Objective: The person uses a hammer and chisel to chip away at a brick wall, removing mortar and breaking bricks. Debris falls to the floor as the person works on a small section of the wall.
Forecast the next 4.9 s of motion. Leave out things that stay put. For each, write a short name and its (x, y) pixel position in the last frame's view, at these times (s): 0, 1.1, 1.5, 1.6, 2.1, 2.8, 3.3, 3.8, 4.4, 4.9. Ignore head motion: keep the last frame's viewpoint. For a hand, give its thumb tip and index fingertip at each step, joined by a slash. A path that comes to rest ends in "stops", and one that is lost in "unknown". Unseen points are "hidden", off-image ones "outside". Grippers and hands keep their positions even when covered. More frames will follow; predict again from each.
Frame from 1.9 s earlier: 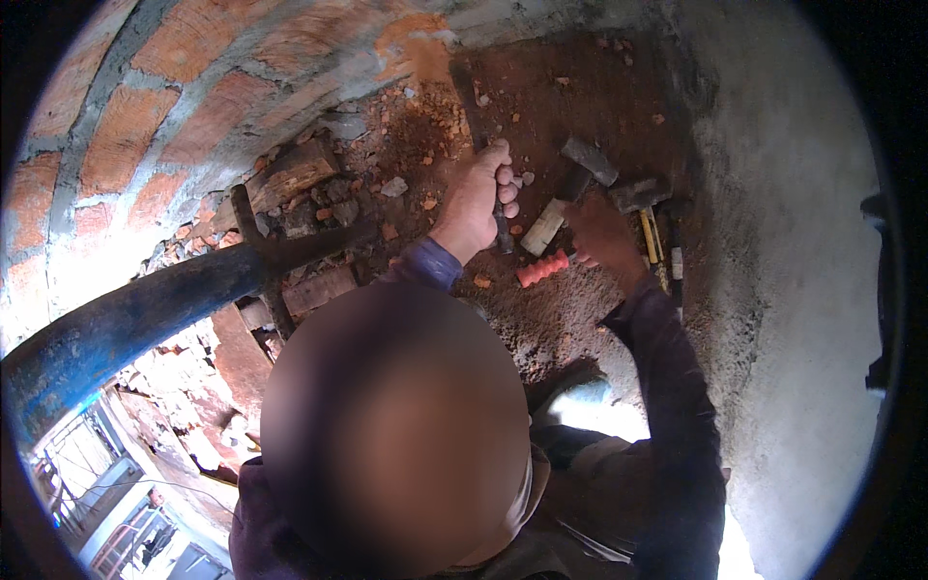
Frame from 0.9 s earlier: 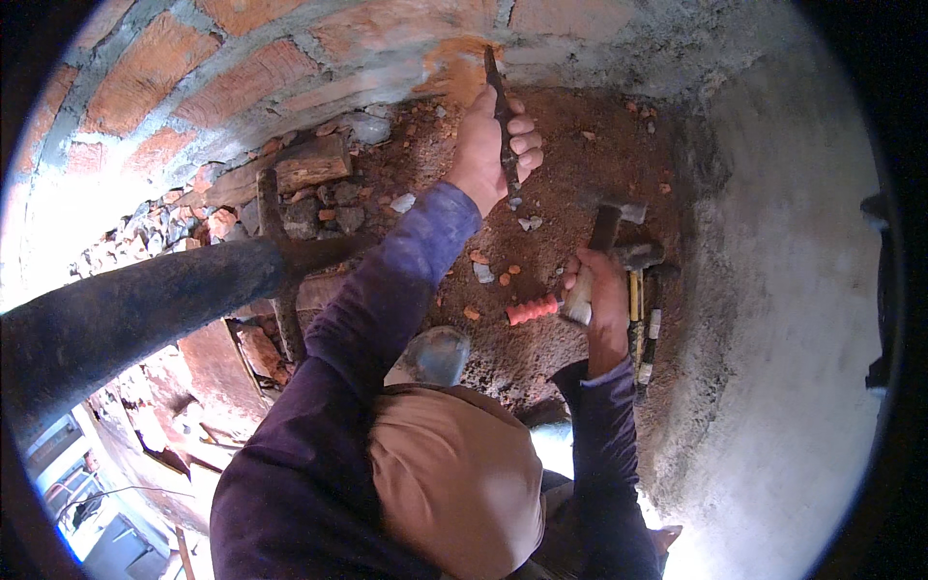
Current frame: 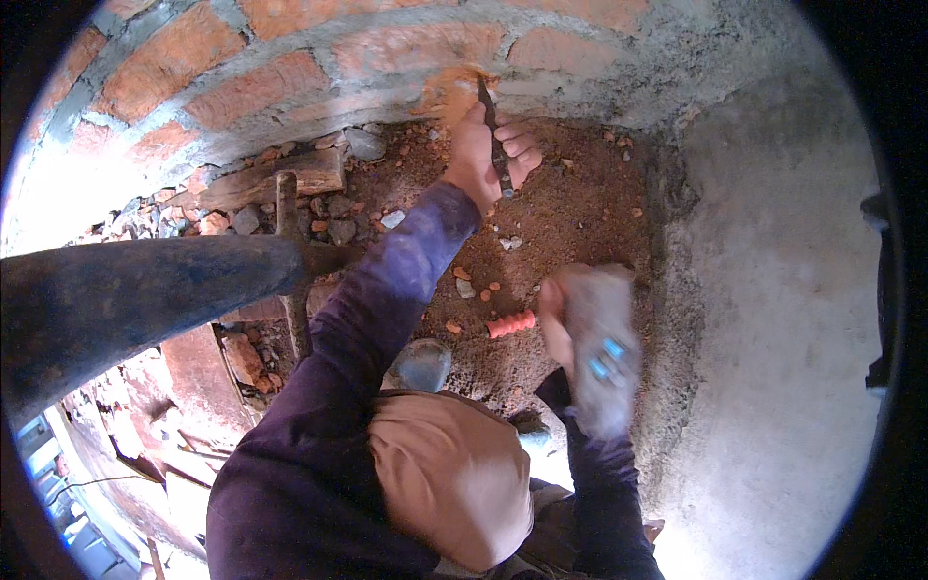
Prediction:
dark flat steel chisel: (494, 135) (487, 129) (498, 129) (499, 126) (499, 125) (508, 122) (510, 116) (510, 109) (514, 111) (511, 118)
club hammer with pale-ended handle: (592, 333) (566, 256) (556, 251) (577, 250) (569, 246) (741, 327) (716, 284) (664, 244) (704, 272) (626, 244)
left hand: (480, 100)/(498, 121) (476, 96)/(492, 119) (481, 97)/(499, 116) (475, 100)/(499, 122) (476, 100)/(503, 122) (479, 96)/(507, 111) (483, 89)/(509, 102) (494, 88)/(510, 98) (487, 93)/(517, 104) (483, 95)/(516, 106)
right hand: (536, 292)/(537, 274) (534, 285)/(540, 272) (535, 272)/(538, 264) (543, 278)/(546, 269) (549, 283)/(553, 271) (657, 301)/(659, 301) (645, 294)/(643, 280) (617, 273)/(607, 274) (641, 287)/(638, 281) (584, 282)/(585, 270)

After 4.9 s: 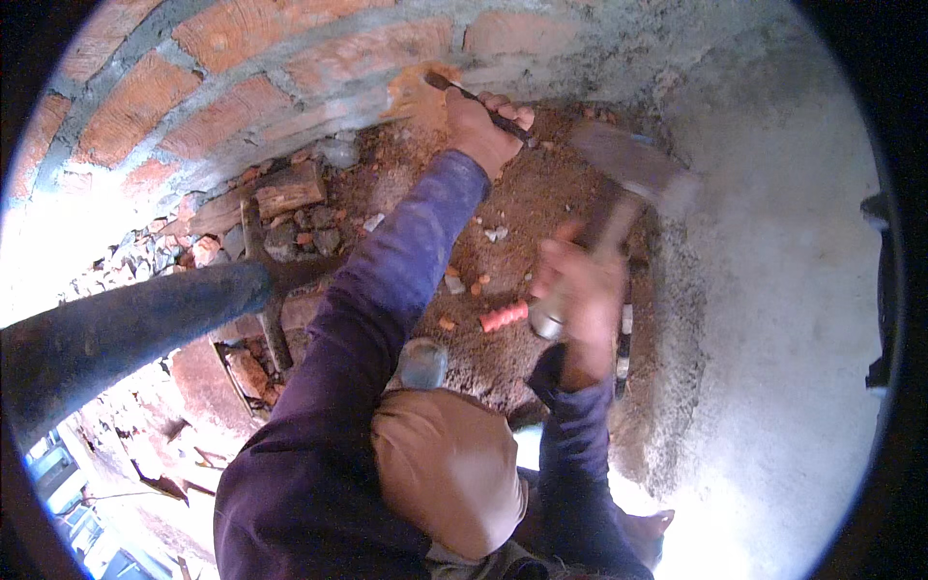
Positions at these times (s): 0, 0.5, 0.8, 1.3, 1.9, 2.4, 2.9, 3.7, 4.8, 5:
dark flat steel chisel: (480, 107) (473, 115) (456, 159) (451, 145) (440, 130) (430, 126) (431, 125) (450, 117) (437, 113) (447, 136)
club hammer with pale-ended handle: (605, 225) (521, 231) (564, 233) (532, 247) (445, 267) (445, 267) (434, 279) (491, 244) (526, 240) (587, 227)
left hand: (449, 88)/(483, 95) (455, 97)/(486, 113) (438, 134)/(463, 152) (440, 114)/(460, 132) (446, 103)/(449, 116) (436, 101)/(434, 116) (441, 100)/(434, 112) (452, 93)/(454, 107) (429, 89)/(442, 102) (431, 106)/(453, 123)
right hand: (563, 269)/(564, 256) (491, 259)/(494, 273) (521, 265)/(528, 266) (492, 274)/(501, 266) (446, 293)/(461, 271) (442, 296)/(453, 273) (442, 304)/(454, 271) (485, 258)/(491, 248) (499, 256)/(496, 259) (545, 244)/(546, 242)

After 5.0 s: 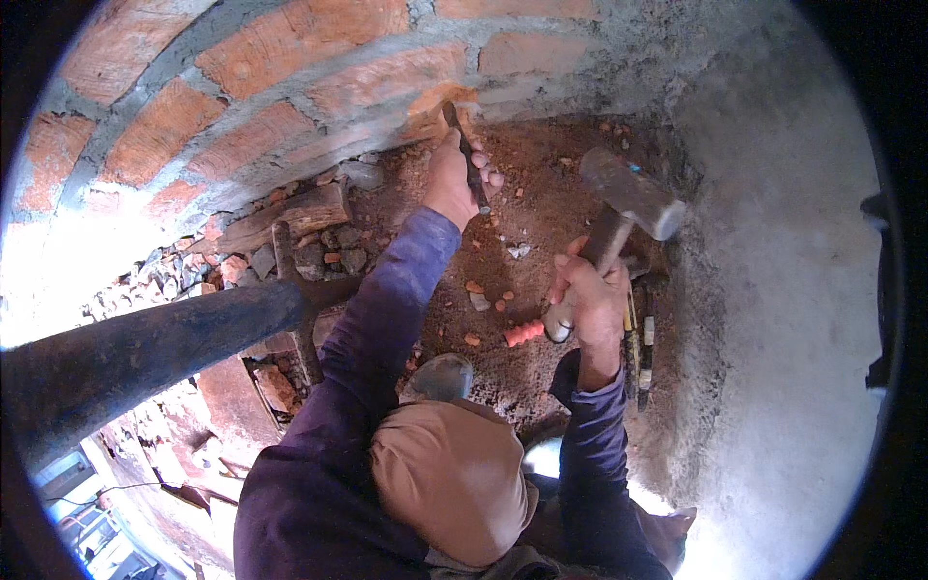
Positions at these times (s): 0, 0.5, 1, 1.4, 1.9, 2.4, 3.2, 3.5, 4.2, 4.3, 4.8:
dark flat steel chisel: (467, 157) (474, 163) (466, 148) (466, 155) (474, 150) (487, 122) (484, 114) (475, 106) stops
club hammer with pale-ended handle: (605, 242) (624, 277) (573, 271) (535, 259) (621, 250) (575, 238) (743, 297) (573, 216) (584, 221) (708, 253) (601, 227)
left hand: (451, 128)/(472, 144) (464, 130)/(483, 148) (452, 119)/(467, 135) (455, 124)/(471, 144) (472, 118)/(478, 137) (482, 97)/(487, 112) (482, 85)/(484, 99) (482, 86)/(484, 99) (466, 88)/(467, 91) (471, 90)/(472, 94) (472, 94)/(477, 101)
right hand: (565, 261)/(566, 259) (561, 291)/(572, 286) (521, 284)/(530, 283) (507, 282)/(510, 284) (580, 271)/(582, 268) (564, 258)/(549, 263) (706, 315)/(683, 305) (568, 249)/(556, 270) (554, 267)/(550, 269) (649, 290)/(641, 279) (564, 282)/(566, 276)

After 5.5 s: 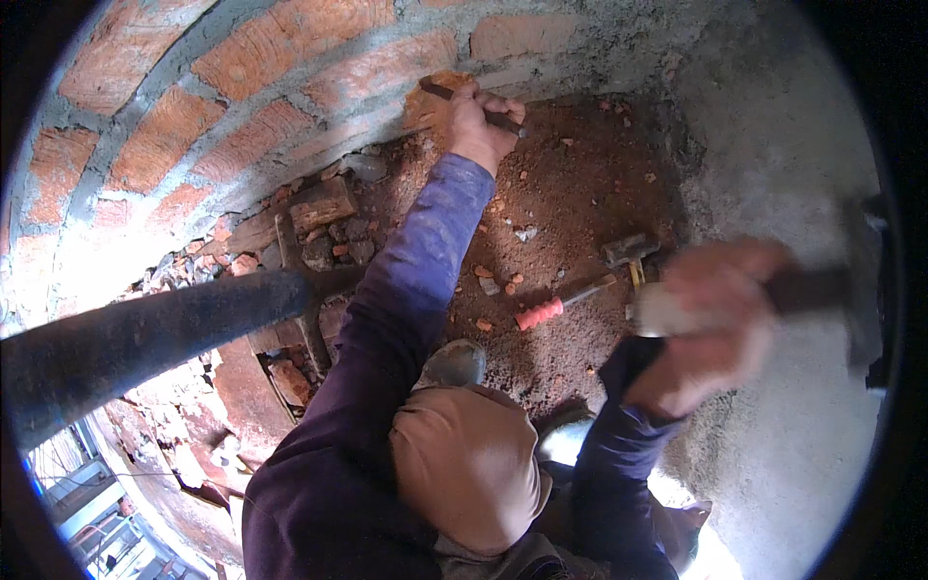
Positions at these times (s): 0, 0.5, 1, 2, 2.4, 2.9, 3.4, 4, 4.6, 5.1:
dark flat steel chisel: (473, 106) (474, 103) (474, 99) (480, 109) (467, 193) (454, 172) (434, 172) (426, 171) (429, 160) (425, 142)
club hammer with pale-ended handle: (790, 293) (707, 224) (640, 203) (546, 195) (556, 243) (556, 248) (556, 249) (544, 234) (527, 342) (480, 252)
left hand: (472, 87)/(477, 99) (471, 83)/(478, 96) (469, 77)/(478, 88) (478, 86)/(481, 95) (472, 160)/(471, 178) (452, 149)/(462, 167) (431, 147)/(443, 166) (414, 139)/(430, 157) (418, 124)/(433, 137) (417, 116)/(424, 131)
right hand: (716, 291)/(720, 267) (643, 264)/(647, 240) (594, 261)/(594, 251) (514, 240)/(519, 235) (533, 249)/(532, 259) (539, 250)/(539, 259) (540, 249)/(539, 258) (510, 264)/(520, 232) (495, 315)/(503, 287) (480, 283)/(487, 263)

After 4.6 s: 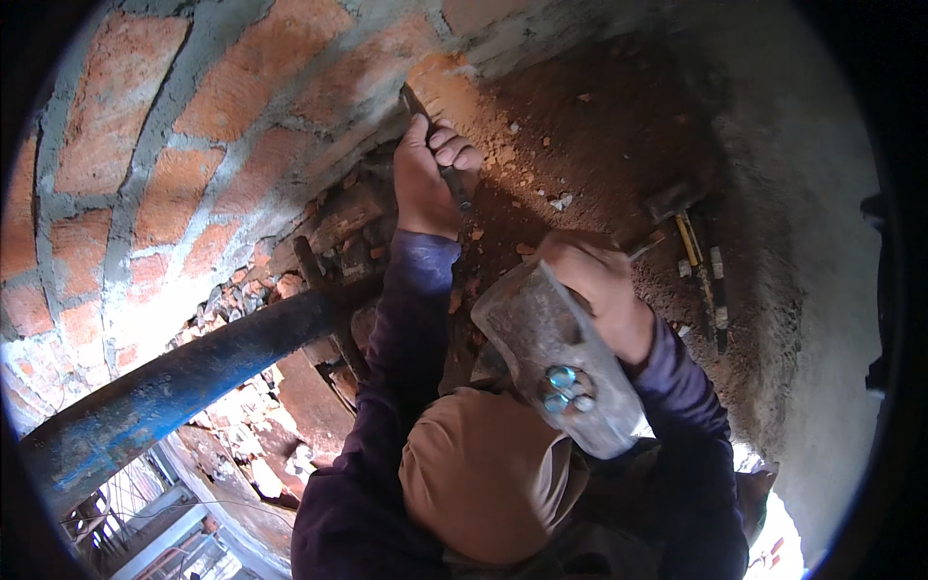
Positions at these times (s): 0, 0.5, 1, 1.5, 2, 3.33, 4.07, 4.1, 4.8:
dark flat steel chisel: (438, 149) (429, 132) (424, 119) (449, 151) (444, 135) (503, 194) (509, 158) (518, 162) (587, 163)
club hammer with pale-ended handle: (563, 326) (503, 236) (505, 214) (549, 210) (531, 230) (588, 216) (602, 222) stops
left hand: (418, 115)/(435, 125) (415, 108)/(425, 122) (413, 99)/(424, 106) (433, 128)/(452, 146) (436, 112)/(445, 128) (502, 168)/(511, 187) (504, 138)/(520, 153) (515, 138)/(528, 155) (587, 138)/(593, 162)
right hand: (525, 302)/(530, 270) (508, 268)/(513, 246) (506, 240)/(509, 222) (526, 237)/(526, 219) (519, 257)/(523, 231) (573, 212)/(572, 226) (594, 209)/(592, 216) stops

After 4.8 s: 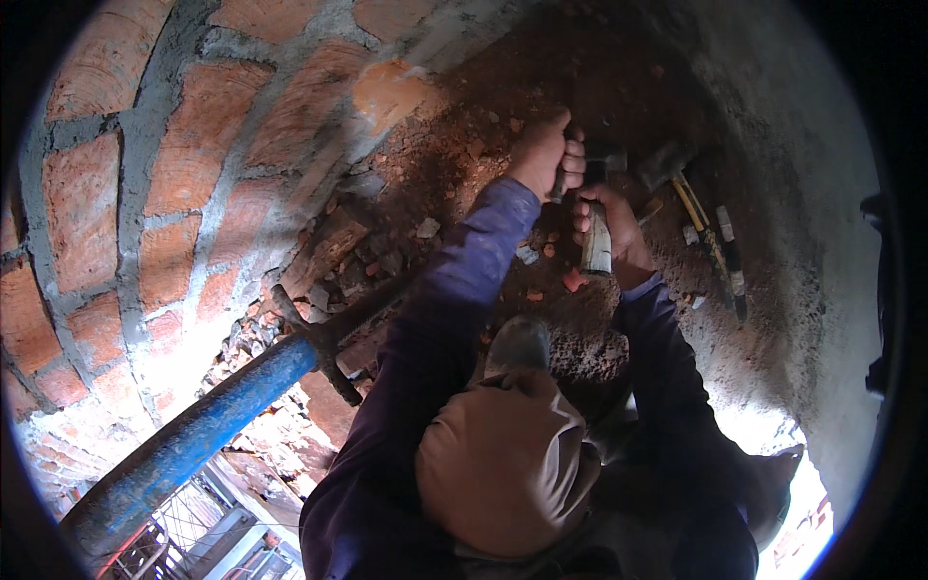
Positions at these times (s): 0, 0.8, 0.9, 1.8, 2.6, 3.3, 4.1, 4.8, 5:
dark flat steel chisel: (563, 141) (565, 154) (517, 185) (510, 179) (552, 122) (534, 162) (453, 147) (472, 153) (461, 142)
left hand: (557, 114)/(568, 138) (558, 118)/(567, 144) (496, 141)/(515, 164) (478, 147)/(509, 165) (548, 95)/(559, 117) (524, 137)/(535, 162) (446, 129)/(465, 147) (470, 134)/(479, 140) (463, 133)/(468, 128)

